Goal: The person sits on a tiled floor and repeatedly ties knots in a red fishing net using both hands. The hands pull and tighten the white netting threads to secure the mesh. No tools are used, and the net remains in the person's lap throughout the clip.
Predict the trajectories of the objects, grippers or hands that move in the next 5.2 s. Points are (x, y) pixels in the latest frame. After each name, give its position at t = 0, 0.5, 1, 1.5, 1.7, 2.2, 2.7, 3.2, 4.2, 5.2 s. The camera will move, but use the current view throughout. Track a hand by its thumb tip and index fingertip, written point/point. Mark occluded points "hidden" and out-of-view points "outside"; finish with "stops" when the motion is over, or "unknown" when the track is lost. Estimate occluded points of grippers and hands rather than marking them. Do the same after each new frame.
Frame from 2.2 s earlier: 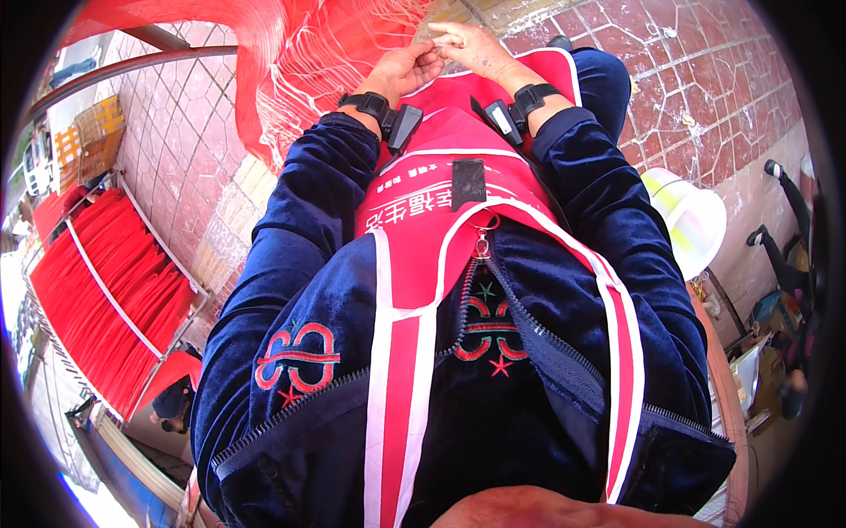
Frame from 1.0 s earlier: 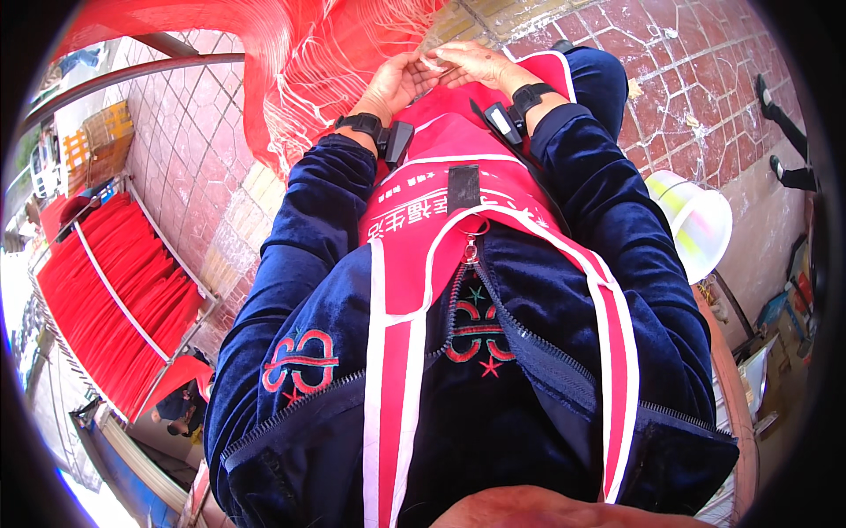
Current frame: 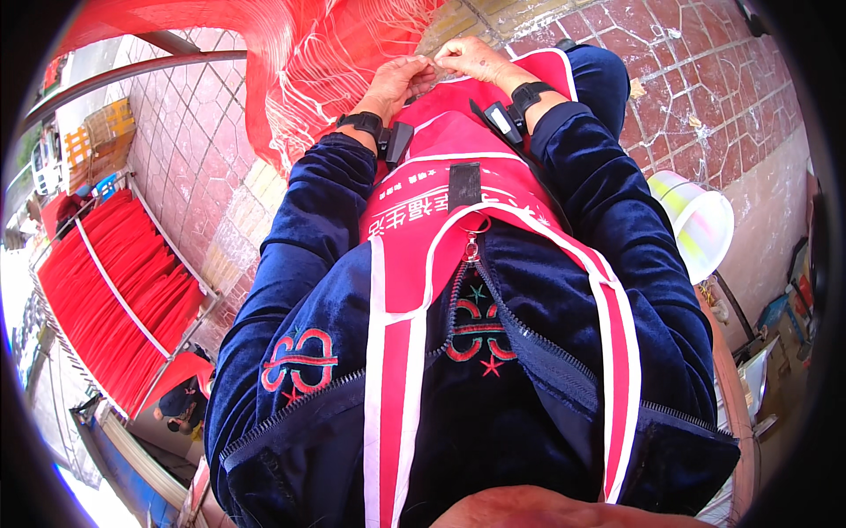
white netting thread: (434, 63) (436, 60) (436, 61) (435, 62) (434, 62) (435, 62) (436, 56) (435, 51) (427, 49) (418, 52)
left hand: (423, 60)/(430, 63) (428, 57)/(434, 60) (428, 59)/(434, 61) (429, 62)/(434, 63) (431, 64)/(435, 64) (433, 64)/(435, 68) (426, 60)/(430, 62) (420, 67)/(423, 74) (419, 50)/(424, 51) (393, 40)/(403, 40)
right hand: (438, 61)/(439, 62) (437, 59)/(440, 65) (440, 57)/(440, 62) (438, 57)/(439, 64) (438, 58)/(439, 65) (440, 60)/(439, 64) (444, 47)/(443, 52) (448, 39)/(444, 42) (436, 44)/(430, 40) (435, 66)/(430, 63)

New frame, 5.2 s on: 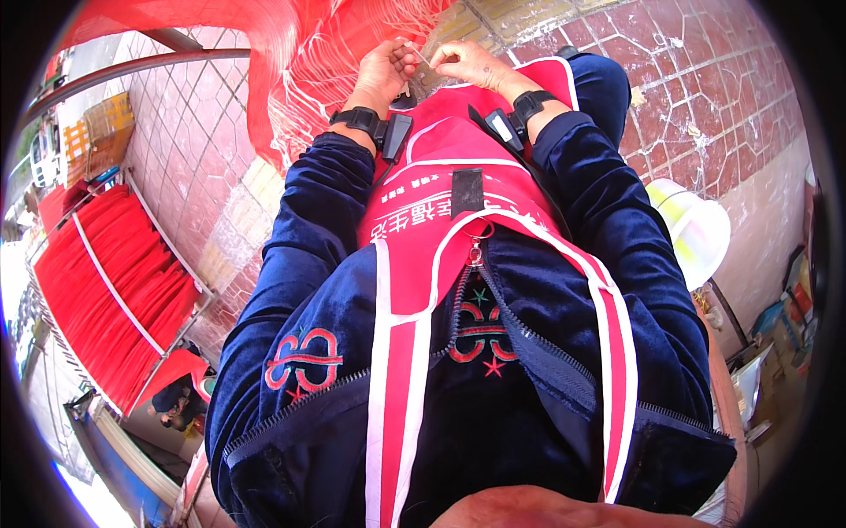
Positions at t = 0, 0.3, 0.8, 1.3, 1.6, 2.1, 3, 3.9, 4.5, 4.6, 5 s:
white netting thread: (422, 55) (423, 51) (430, 44) (432, 41) (437, 39) (427, 51) (443, 53) stops
left hand: (397, 43)/(407, 43) (401, 40)/(409, 42) (418, 41)/(426, 39) (420, 40)/(427, 39) (426, 44)/(433, 44) (412, 42)/(421, 44) (430, 51)/(437, 51) (438, 57)/(441, 56) (439, 59)/(442, 60) (439, 60)/(442, 61) (448, 61)/(445, 63)
right hand: (439, 71)/(434, 67) (444, 54)/(440, 53) (436, 51)/(429, 38) (440, 42)/(434, 41) (447, 38)/(443, 38) (443, 57)/(435, 57) (464, 55)/(465, 56) (446, 54)/(447, 59) (448, 53)/(448, 59) (449, 53)/(448, 59) (452, 60)/(451, 67)

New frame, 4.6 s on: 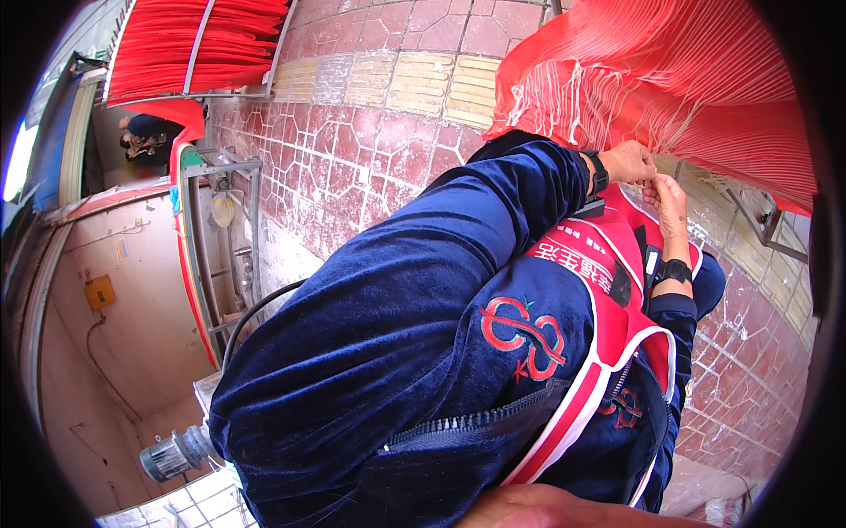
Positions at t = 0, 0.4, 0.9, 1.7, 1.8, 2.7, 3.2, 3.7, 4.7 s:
white netting thread: (656, 177) (653, 174) (655, 175) (651, 177) (650, 177) (653, 178) (643, 187) (646, 191) (638, 187)
left hand: (654, 174)/(651, 175) (654, 180)/(648, 176) (654, 175)/(652, 175) (651, 175)/(646, 176) (650, 176)/(646, 176) (653, 174)/(651, 174) (642, 181)/(641, 190) (620, 179)/(616, 183) (624, 174)/(624, 174)
right hand: (657, 175)/(651, 176) (654, 181)/(647, 182) (660, 179)/(653, 179) (656, 180)/(650, 180) (656, 180)/(650, 180) (658, 178)/(652, 182) (651, 188)/(644, 189) (668, 197)/(662, 193) (662, 195)/(656, 192)

